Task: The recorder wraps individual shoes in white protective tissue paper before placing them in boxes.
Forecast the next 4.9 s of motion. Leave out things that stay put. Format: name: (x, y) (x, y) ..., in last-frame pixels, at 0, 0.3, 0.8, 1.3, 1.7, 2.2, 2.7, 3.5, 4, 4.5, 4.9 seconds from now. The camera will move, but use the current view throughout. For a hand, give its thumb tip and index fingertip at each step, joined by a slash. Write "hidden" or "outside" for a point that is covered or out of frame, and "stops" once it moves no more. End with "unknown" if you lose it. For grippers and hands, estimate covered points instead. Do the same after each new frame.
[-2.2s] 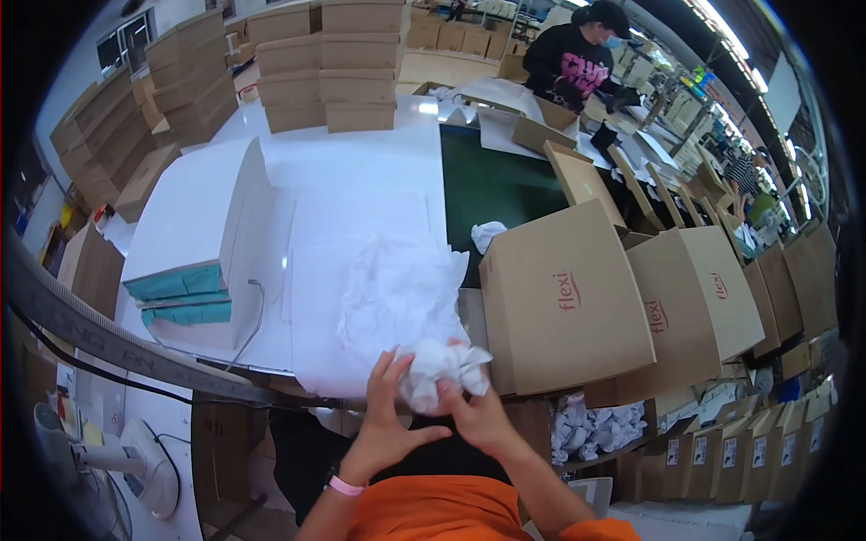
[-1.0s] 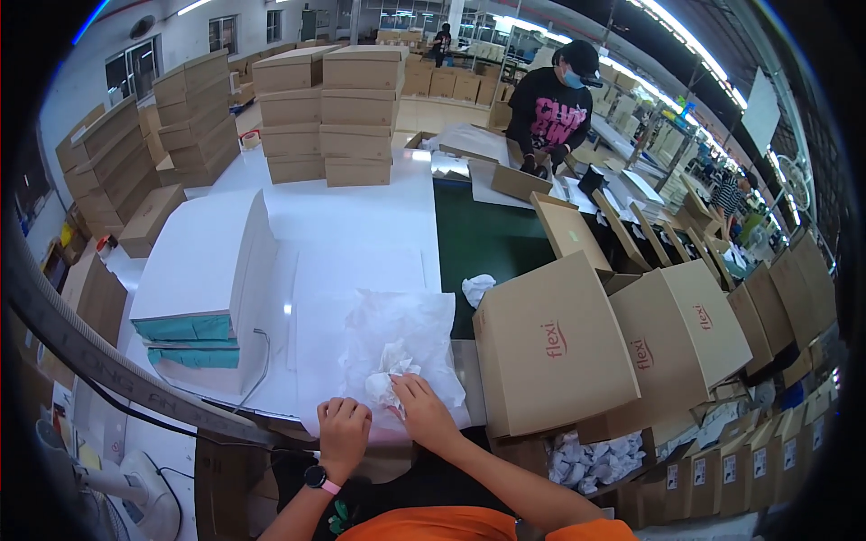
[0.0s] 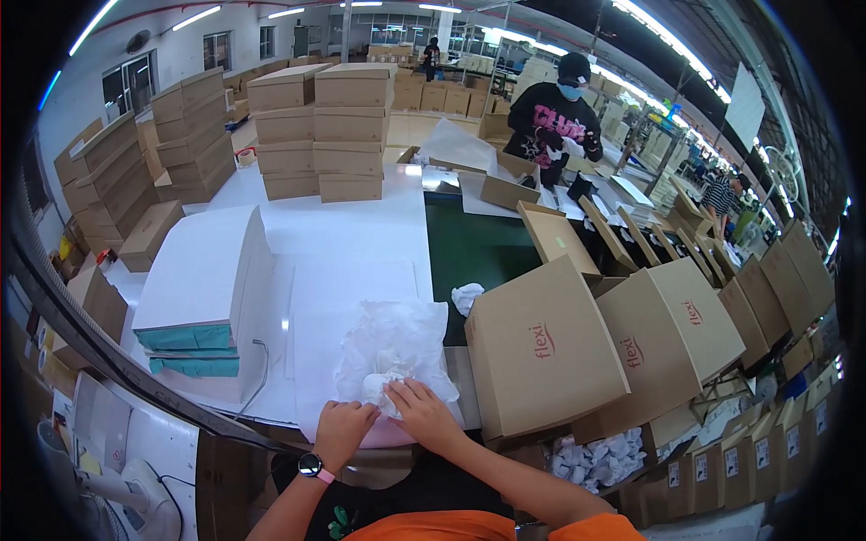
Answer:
white tissue wrapping sheet: (392, 352) (387, 353) (386, 354) (386, 356) (392, 361) (381, 359) (385, 355) (380, 357) (389, 368) (381, 368) (369, 372)
left hand: (377, 418)/(369, 418) (354, 411)/(360, 407) (326, 419)/(331, 413) (384, 435)/(382, 398) (395, 416)/(391, 390) (394, 412)/(393, 377) (389, 393)/(387, 366) (382, 397)/(382, 372) (384, 390)/(385, 379) (376, 368)/(380, 358) (376, 413)/(374, 403)
right hand: (394, 418)/(389, 389) (399, 411)/(391, 385) (406, 408)/(393, 384) (408, 412)/(396, 394) (404, 408)/(399, 397) (390, 378)/(396, 376) (395, 386)/(390, 359) (391, 385)/(386, 362) (395, 381)/(394, 373) (392, 380)/(388, 354) (384, 396)/(385, 367)

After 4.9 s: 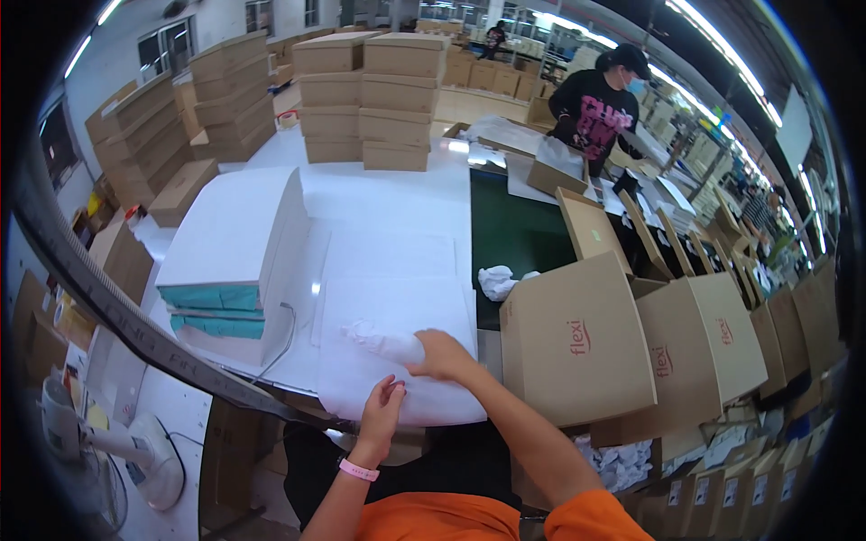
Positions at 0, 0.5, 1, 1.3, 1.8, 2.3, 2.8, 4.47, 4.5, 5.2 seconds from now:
white tissue wrapping sheet: (395, 346) (407, 420) (416, 437) (388, 440) (406, 419) (423, 419) (426, 458) (404, 467) stops
left hand: (398, 390)/(396, 379) (417, 423)/(420, 399) (434, 456)/(430, 428) (399, 425)/(408, 427) (417, 426)/(426, 415) (432, 464)/(423, 418) (427, 475)/(432, 455) (415, 495)/(401, 436) (416, 496)/(402, 434) (411, 473)/(402, 434)
right hand: (408, 373)/(412, 343) (416, 436)/(410, 420) (425, 362)/(420, 342) (447, 378)/(453, 349) (413, 464)/(404, 455) (411, 428)/(432, 390) (420, 443)/(411, 424) (416, 486)/(408, 443) stops

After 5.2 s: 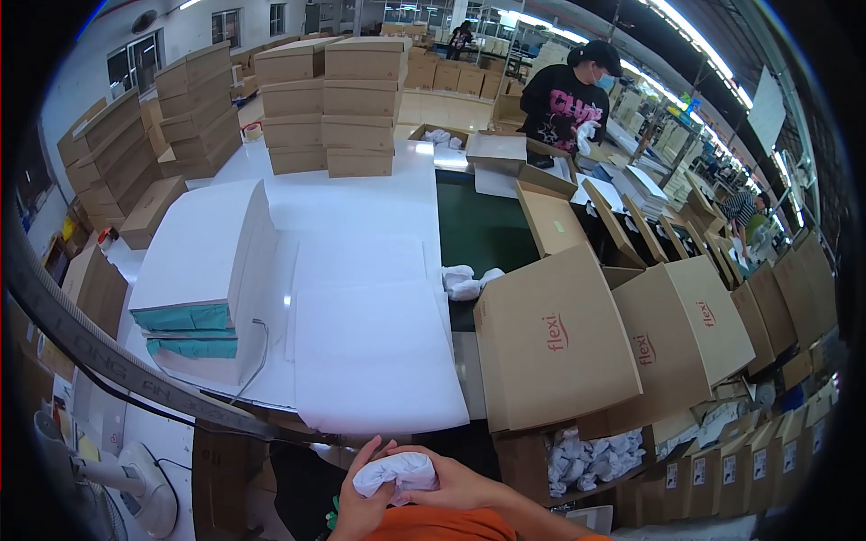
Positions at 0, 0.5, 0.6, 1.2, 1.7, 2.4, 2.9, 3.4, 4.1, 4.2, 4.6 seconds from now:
white tissue wrapping sheet: (395, 475) (383, 475) (384, 474) (404, 495) (408, 499) (387, 484) (479, 236) (485, 231) stops
left hand: (397, 482)/(384, 443) (388, 473)/(390, 454) (385, 469)/(386, 452) (403, 482)/(401, 446) (419, 501)/(408, 449) (358, 459)/(365, 439) (354, 465)/(361, 450) (332, 490)/(320, 476) (317, 487)/(299, 471) stops
right hand: (404, 492)/(393, 453) (392, 488)/(387, 454) (388, 485)/(386, 453) (408, 445)/(378, 463) (427, 460)/(387, 462) (396, 476)/(375, 444) (521, 322)/(506, 305) (433, 415)/(435, 398) (229, 284)/(224, 270) (226, 279)/(225, 269) (215, 280)/(215, 269)

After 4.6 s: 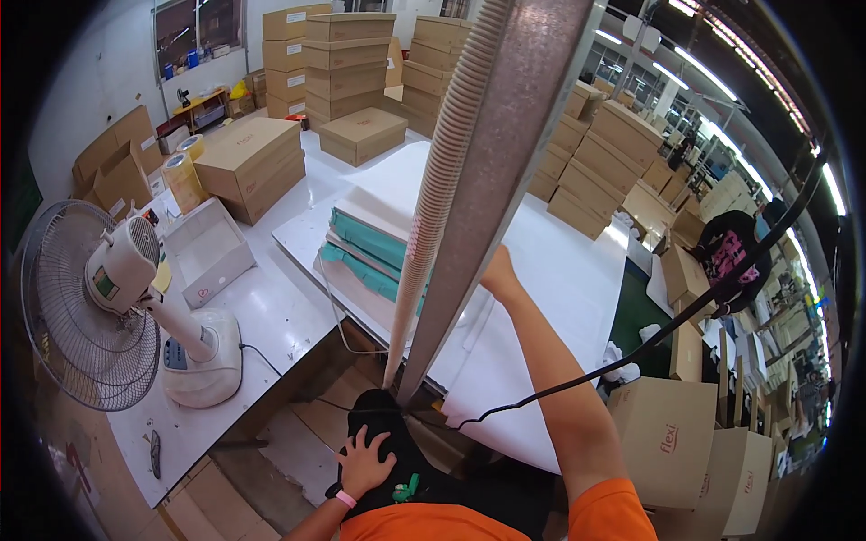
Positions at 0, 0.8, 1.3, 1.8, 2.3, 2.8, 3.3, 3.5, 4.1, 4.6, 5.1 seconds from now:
white tissue paper sheets: (399, 189) (442, 213) (475, 235) (525, 357) (499, 398) (504, 349) (548, 391) (555, 418) (538, 458) (545, 459) (515, 491)
left hand: (393, 459)/(384, 436) (391, 460)/(381, 438) (450, 480)/(457, 463) (500, 402)/(498, 393) (486, 421)/(496, 426) (485, 416)/(493, 407) (517, 446)/(513, 429) (511, 456)/(510, 442) (521, 499)/(511, 445) (521, 485)/(527, 448) (522, 489)/(525, 462)
right hand: (452, 248)/(452, 237) (471, 247)/(469, 246) (522, 301)/(522, 296) (547, 431)/(548, 425) (456, 254)/(457, 247) (542, 360)/(549, 360) (525, 492)/(534, 472) (542, 465)/(572, 428) (521, 496)/(524, 482) (522, 503)/(547, 445) (525, 489)/(514, 474)

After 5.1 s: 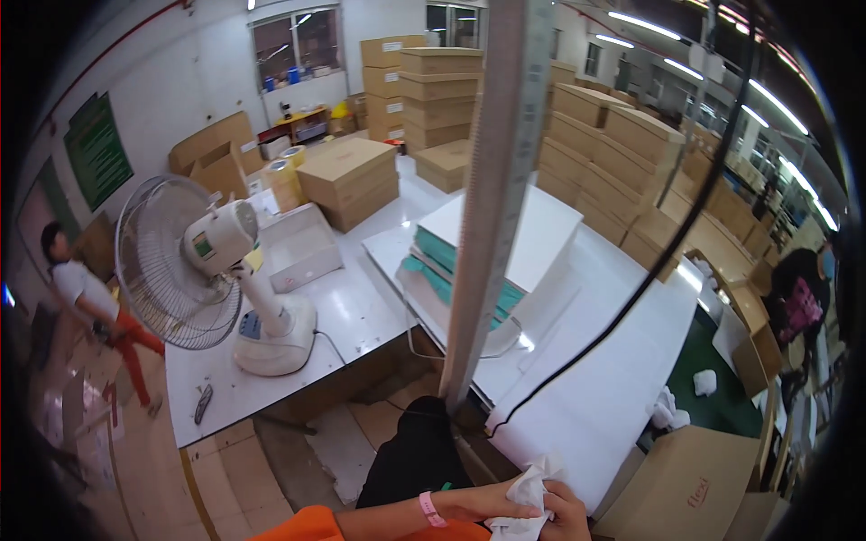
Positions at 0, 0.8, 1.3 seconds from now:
white tissue paper sheets: (525, 503) (556, 494) (555, 500)
left hand: (536, 510)/(550, 488) (559, 502)/(576, 482) (541, 525)/(568, 488)
right hand: (539, 512)/(533, 493) (564, 498)/(555, 483) (546, 503)/(561, 486)

